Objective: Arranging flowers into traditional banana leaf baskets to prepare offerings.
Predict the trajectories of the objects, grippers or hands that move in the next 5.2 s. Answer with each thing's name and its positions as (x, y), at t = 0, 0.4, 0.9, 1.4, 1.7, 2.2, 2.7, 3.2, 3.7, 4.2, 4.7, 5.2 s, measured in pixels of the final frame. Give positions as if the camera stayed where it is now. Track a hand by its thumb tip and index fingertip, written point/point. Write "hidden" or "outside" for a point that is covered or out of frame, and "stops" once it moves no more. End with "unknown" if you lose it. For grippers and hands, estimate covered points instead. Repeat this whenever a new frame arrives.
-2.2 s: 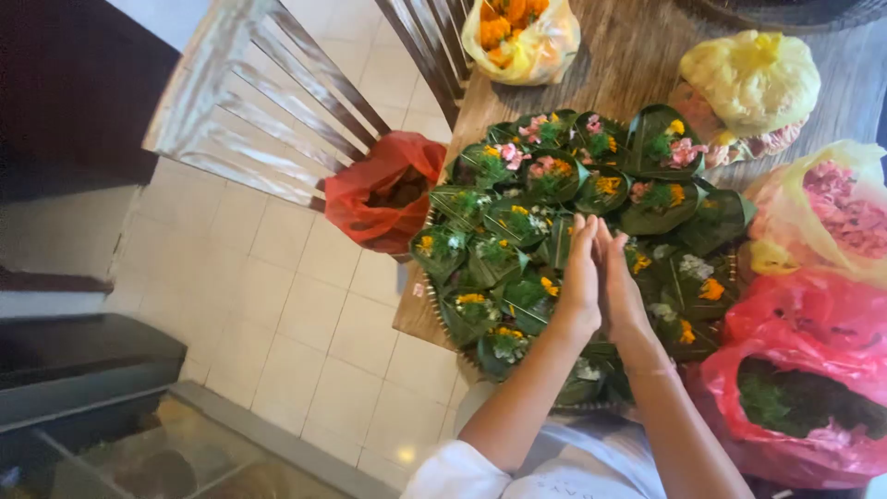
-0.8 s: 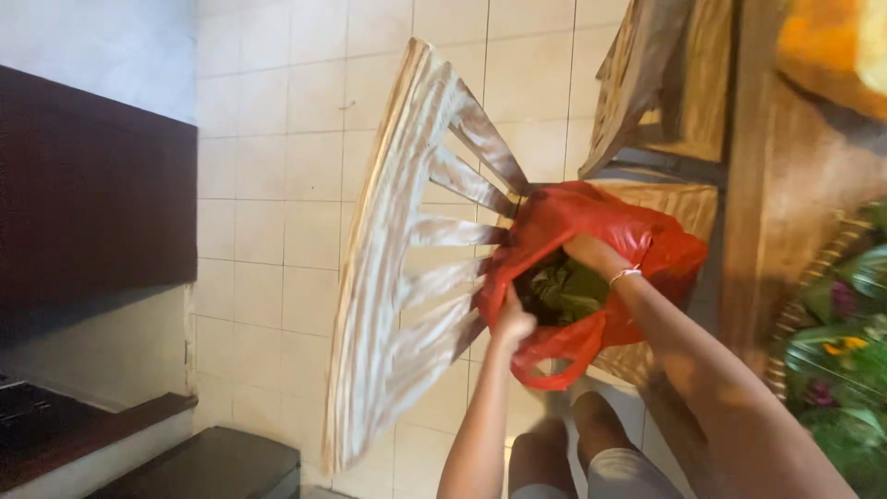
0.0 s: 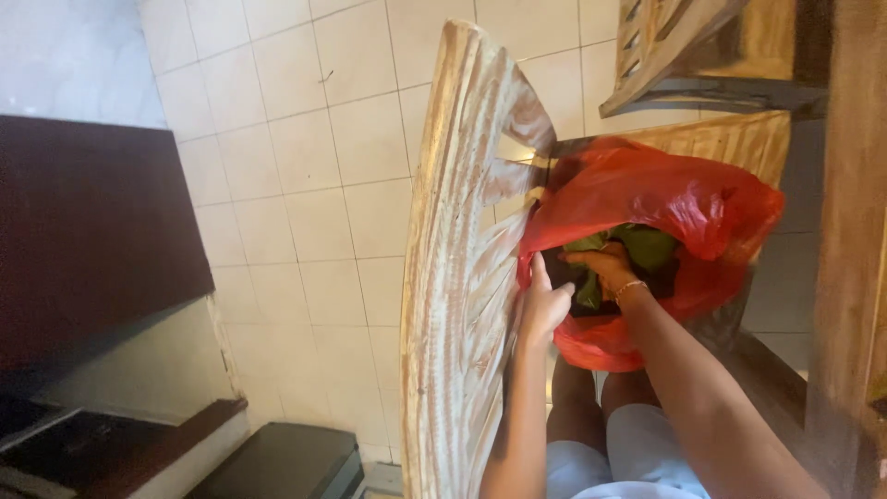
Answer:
red plastic bag: (640, 249) (635, 261) (588, 257) stops
stack of banana leaf baskets: (621, 263) (612, 272) outside outside outside outside outside outside outside outside outside outside
left hand: (570, 285)/(531, 245) (544, 250)/(524, 235) (823, 430)/(836, 283) outside outside outside outside outside outside outside outside outside
right hand: (565, 260)/(583, 264) (618, 289)/(636, 256) outside outside outside outside outside outside outside outside outside outside

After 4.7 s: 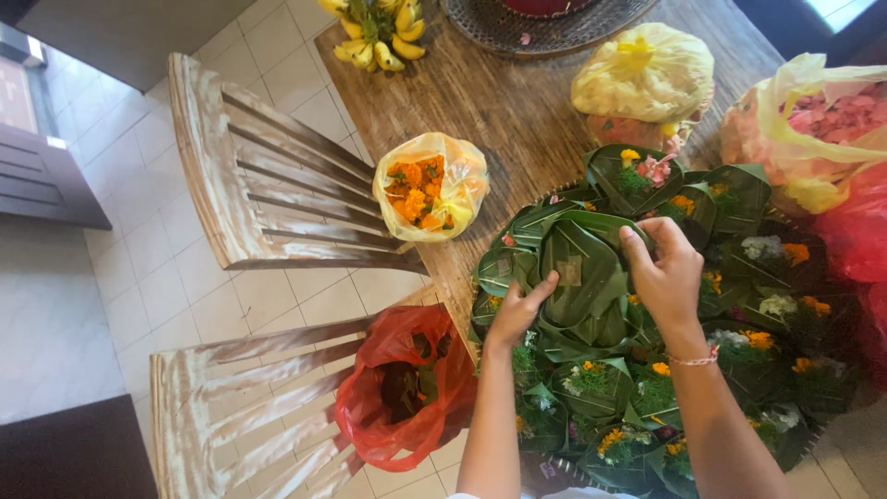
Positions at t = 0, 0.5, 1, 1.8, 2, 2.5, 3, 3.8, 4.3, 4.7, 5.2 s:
stack of banana leaf baskets: (582, 280) (608, 282) (610, 285) (579, 264) (611, 266) (606, 271) (621, 277) (639, 302) (615, 312) (608, 330) (600, 317)
banana leaf basket: hidden (650, 232) (687, 202) (598, 181) stops
banana leaf basket: hidden hidden hidden hidden hidden hidden hidden hidden hidden (617, 256) (660, 235)
left hand: (556, 281)/(552, 268) (575, 269)/(580, 262) (564, 278)/(562, 265) (549, 255)/(543, 279) (582, 254)/(566, 273) (587, 251)/(580, 245) (606, 258)/(601, 250) (640, 307)/(630, 287) (607, 308)/(596, 286) (596, 333)/(581, 278) (595, 320)/(578, 271)
right hand: (624, 231)/(631, 231) (667, 232)/(676, 239) (736, 197)/(753, 202) (642, 205)/(664, 209) (636, 248)/(634, 250) (707, 193)/(707, 196) (671, 225)/(698, 201) (742, 255)/(775, 268) (678, 296)/(657, 280) (662, 273)/(655, 267) (695, 270)/(702, 261)

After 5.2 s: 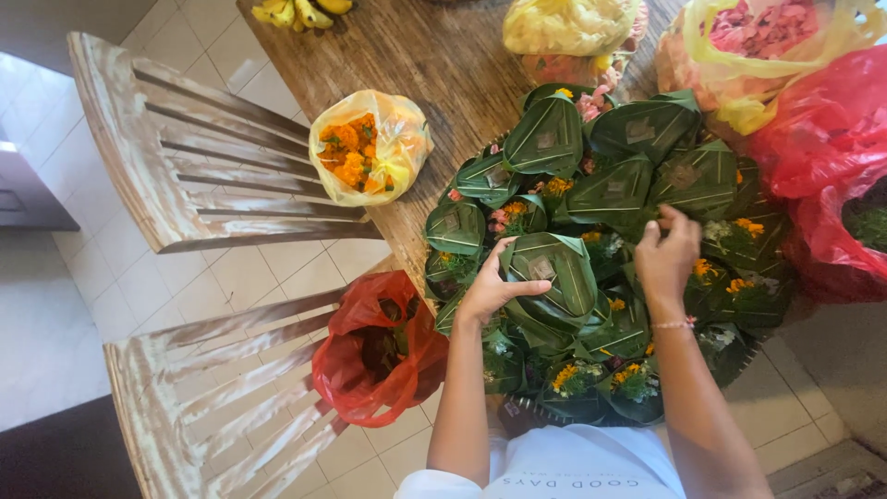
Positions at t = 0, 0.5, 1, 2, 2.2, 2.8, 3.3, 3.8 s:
stack of banana leaf baskets: (550, 284) (513, 311) (480, 320) (463, 327) (446, 325) (446, 330) (405, 365) (452, 377)
banana leaf basket: hidden (531, 230) (530, 216) (555, 202) stops
banana leaf basket: hidden hidden hidden hidden (475, 308) (476, 267) (455, 279) (458, 264)
left hand: (544, 288)/(528, 240) (505, 324)/(497, 266) (473, 326)/(460, 278) (436, 337)/(430, 305) (426, 332)/(424, 308) (422, 333)/(425, 310) (387, 368)/(385, 333) (434, 383)/(442, 348)
right hand: (649, 226)/(656, 215) (556, 231)/(560, 228) (521, 258)/(532, 225) (501, 286)/(506, 267) (482, 316)/(474, 300) (487, 254)/(485, 253) (425, 303)/(422, 280) (426, 339)/(419, 324)

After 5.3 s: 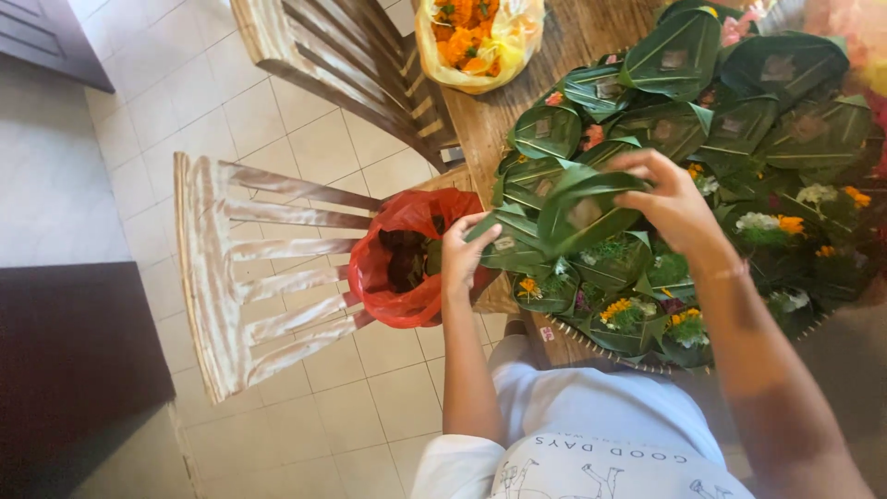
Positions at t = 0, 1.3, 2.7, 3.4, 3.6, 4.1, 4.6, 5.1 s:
red plastic bag: (413, 258) (413, 258) (432, 246) (455, 250) (456, 253) (432, 245) (407, 245) (407, 245)
stack of banana leaf baskets: hidden hidden (409, 245) (439, 253) (442, 254) (401, 239) (400, 292) (625, 323)
banana leaf basket: (588, 208) (646, 210) hidden hidden hidden hidden hidden hidden
left hand: (500, 226)/(493, 215) (673, 241)/(650, 202) (393, 208)/(383, 184) (415, 232)/(422, 232) (422, 237)/(428, 242) (409, 249)/(407, 248) (402, 285)/(395, 255) (582, 278)/(596, 246)
right hand: (619, 195)/(621, 166) (684, 225)/(699, 222) (430, 231)/(433, 220) (448, 230)/(465, 226) (452, 230)/(473, 231) (421, 232)/(433, 225) (445, 228)/(454, 228) (698, 218)/(711, 213)

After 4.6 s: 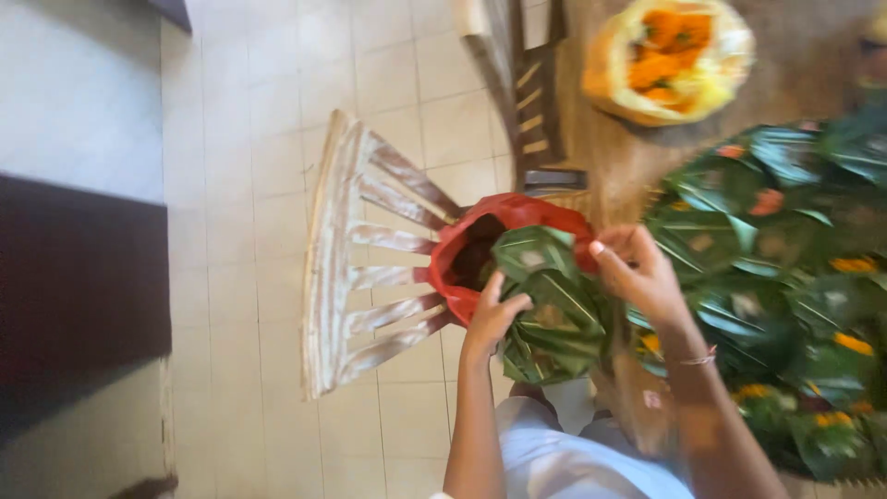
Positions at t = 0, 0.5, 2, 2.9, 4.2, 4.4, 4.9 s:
stack of banana leaf baskets: (552, 308) outside outside outside (734, 406) (746, 418) outside
banana leaf basket: hidden (843, 264) hidden outside stops
banana leaf basket: hidden hidden hidden hidden hidden (756, 370) (833, 337)
left hand: (523, 296)/(515, 260) (785, 339)/(808, 305) outside (816, 290)/(774, 249) (678, 364)/(682, 307) (697, 378)/(703, 316) (791, 303)/(739, 253)
right hand: (599, 243)/(601, 245) outside outside outside (754, 349)/(795, 311) (773, 350)/(790, 344) (844, 359)/outside

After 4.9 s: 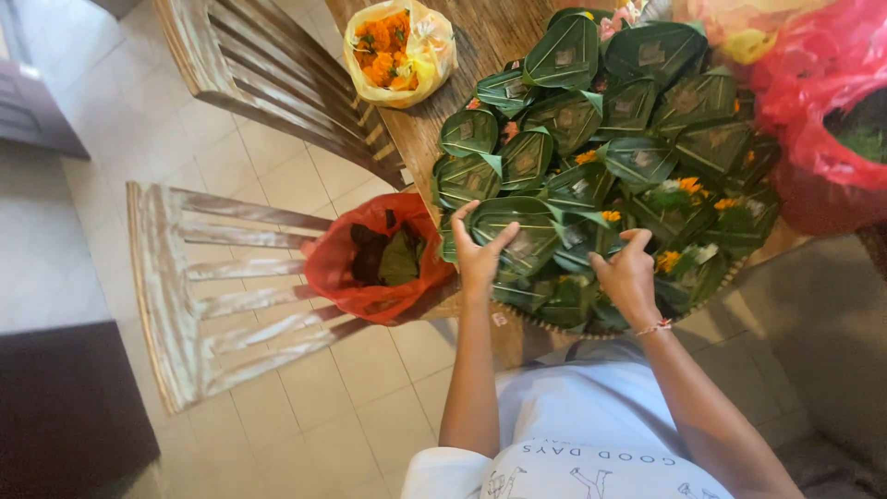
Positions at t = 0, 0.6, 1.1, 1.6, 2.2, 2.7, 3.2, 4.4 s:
red plastic bag: (378, 258) (378, 258) (378, 258) (378, 258) (378, 258) (417, 279) (410, 269) (370, 320)
stack of banana leaf baskets: hidden hidden hidden hidden (375, 272) (418, 291) (409, 291) (471, 281)
banana leaf basket: (586, 243) (631, 216) hidden hidden hidden hidden hidden hidden
banana leaf basket: hidden (544, 217) (642, 189) (720, 191) hidden hidden hidden (701, 286)
left hand: (515, 227)/(477, 204) (522, 217)/(498, 210) (620, 184)/(600, 171) (689, 200)/(678, 167) (385, 275)/(374, 266) (384, 283)/(373, 282) (387, 277)/(391, 278) (499, 303)/(493, 270)
right hand: (597, 256)/(626, 238) (651, 204)/(654, 190) (682, 181)/(679, 168) (743, 201)/(791, 158) (402, 286)/(401, 278) (426, 278)/(438, 261) (408, 276)/(415, 259) (519, 327)/(514, 290)

